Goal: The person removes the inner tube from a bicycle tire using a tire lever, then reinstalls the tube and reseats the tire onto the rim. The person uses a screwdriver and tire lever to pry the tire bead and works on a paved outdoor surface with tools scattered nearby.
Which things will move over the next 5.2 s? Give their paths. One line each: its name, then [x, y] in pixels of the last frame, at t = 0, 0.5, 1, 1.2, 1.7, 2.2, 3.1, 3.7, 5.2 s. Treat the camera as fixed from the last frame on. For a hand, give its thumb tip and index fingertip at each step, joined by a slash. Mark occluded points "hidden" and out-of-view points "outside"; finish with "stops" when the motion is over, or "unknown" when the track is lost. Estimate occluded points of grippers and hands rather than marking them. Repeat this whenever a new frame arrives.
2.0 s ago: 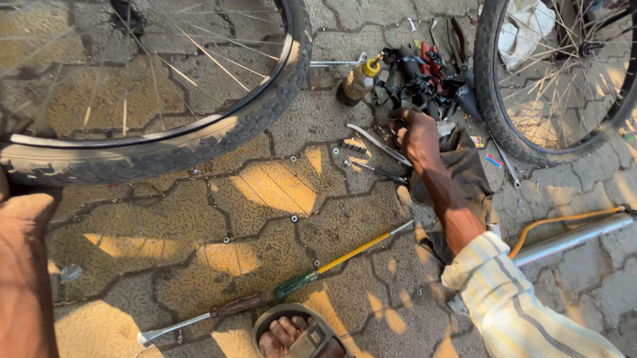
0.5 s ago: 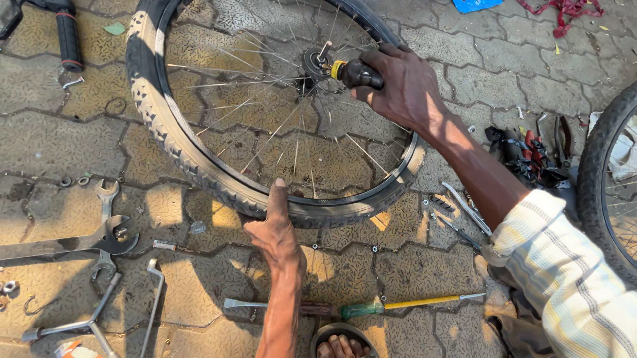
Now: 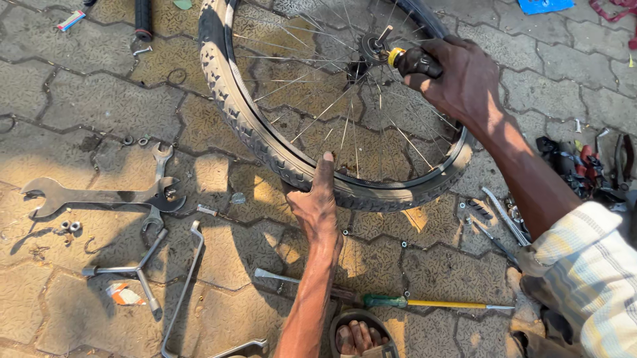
bicycle wheel with black knobby tire: [343, 70] [339, 68] [359, 68] [359, 68] [359, 68] [359, 68] [360, 80] [353, 91] [352, 80]
oil bottle with yellow cap: [416, 63] [414, 64] [443, 67] [517, 93] [554, 143] [537, 114] stops
left hand: [328, 158]/[304, 157] [326, 158]/[314, 165] [256, 165]/[260, 177] [185, 155]/[175, 152] [210, 126]/[199, 129] [237, 110]/[231, 122] [356, 176]/[276, 167] [324, 186]/[271, 190] [313, 188]/[270, 194]
right hand: [407, 79]/[422, 48] [411, 79]/[426, 50] [439, 82]/[447, 63] [510, 107]/[533, 89] [545, 146]/[573, 137] [531, 109]/[567, 107] [434, 76]/[428, 64] [424, 63]/[422, 52] [335, 169]/[328, 170]

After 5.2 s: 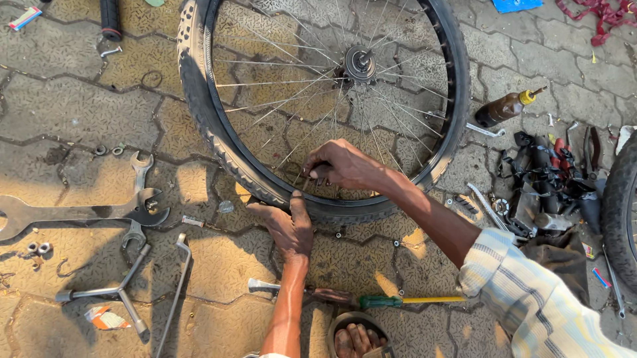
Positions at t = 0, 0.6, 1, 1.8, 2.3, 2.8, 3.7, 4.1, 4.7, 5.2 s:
bicycle wheel with black knobby tire: [328, 80] [324, 82] [325, 79] [328, 82] [335, 78] [326, 79] [327, 76] [347, 75] [332, 77] [330, 75]
dark brown rag: [559, 264] [559, 264] [559, 264] [559, 264] [559, 264] [570, 298] [565, 298] [556, 282] stops
left hand: [294, 194]/[248, 201] [293, 196]/[250, 201] [294, 195]/[250, 204] [295, 195]/[250, 202] [289, 173]/[289, 161] [301, 180]/[282, 178] [310, 182]/[294, 178] [300, 177]/[290, 157] [303, 176]/[279, 164] [298, 179]/[280, 164]
right hand: [315, 173]/[308, 174] [308, 175]/[307, 163] [307, 176]/[305, 156] [301, 172]/[304, 159] [318, 172]/[311, 153] [505, 236]/[534, 227] [523, 243]/[544, 243] [343, 176]/[320, 157] [321, 177]/[314, 164] [306, 186]/[303, 161]

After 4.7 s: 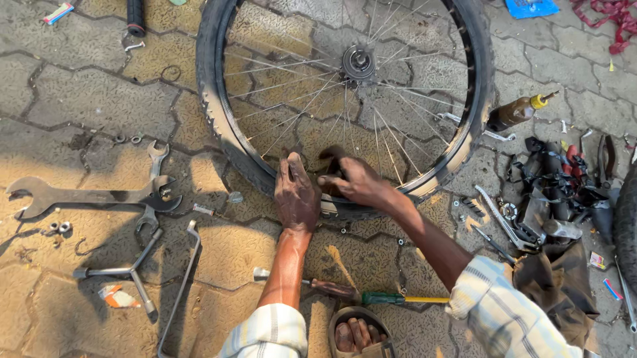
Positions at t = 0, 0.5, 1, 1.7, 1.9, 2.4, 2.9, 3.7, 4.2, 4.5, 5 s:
right hand: [330, 174]/[324, 161] [315, 181]/[313, 157] [324, 177]/[321, 163] [325, 185]/[323, 159] [329, 189]/[340, 176] [324, 189]/[326, 158] [321, 190]/[311, 157] [318, 186]/[316, 157] [330, 172]/[324, 155] [328, 169]/[322, 154] [330, 172]/[328, 158]

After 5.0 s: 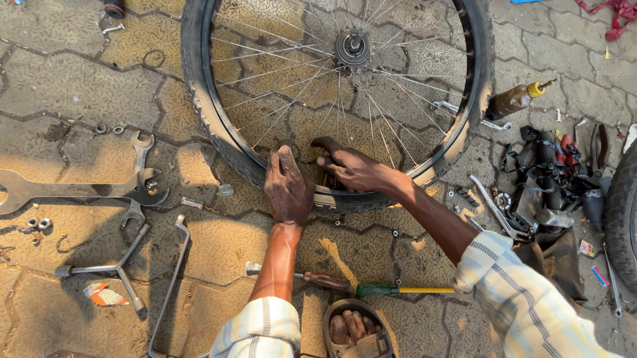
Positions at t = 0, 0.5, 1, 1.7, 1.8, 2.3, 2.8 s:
right hand: [323, 163]/[321, 150] [316, 161]/[308, 138] [323, 164]/[321, 149] [319, 160]/[314, 143] [319, 162]/[315, 145] [315, 163]/[328, 166] [318, 163]/[315, 146]

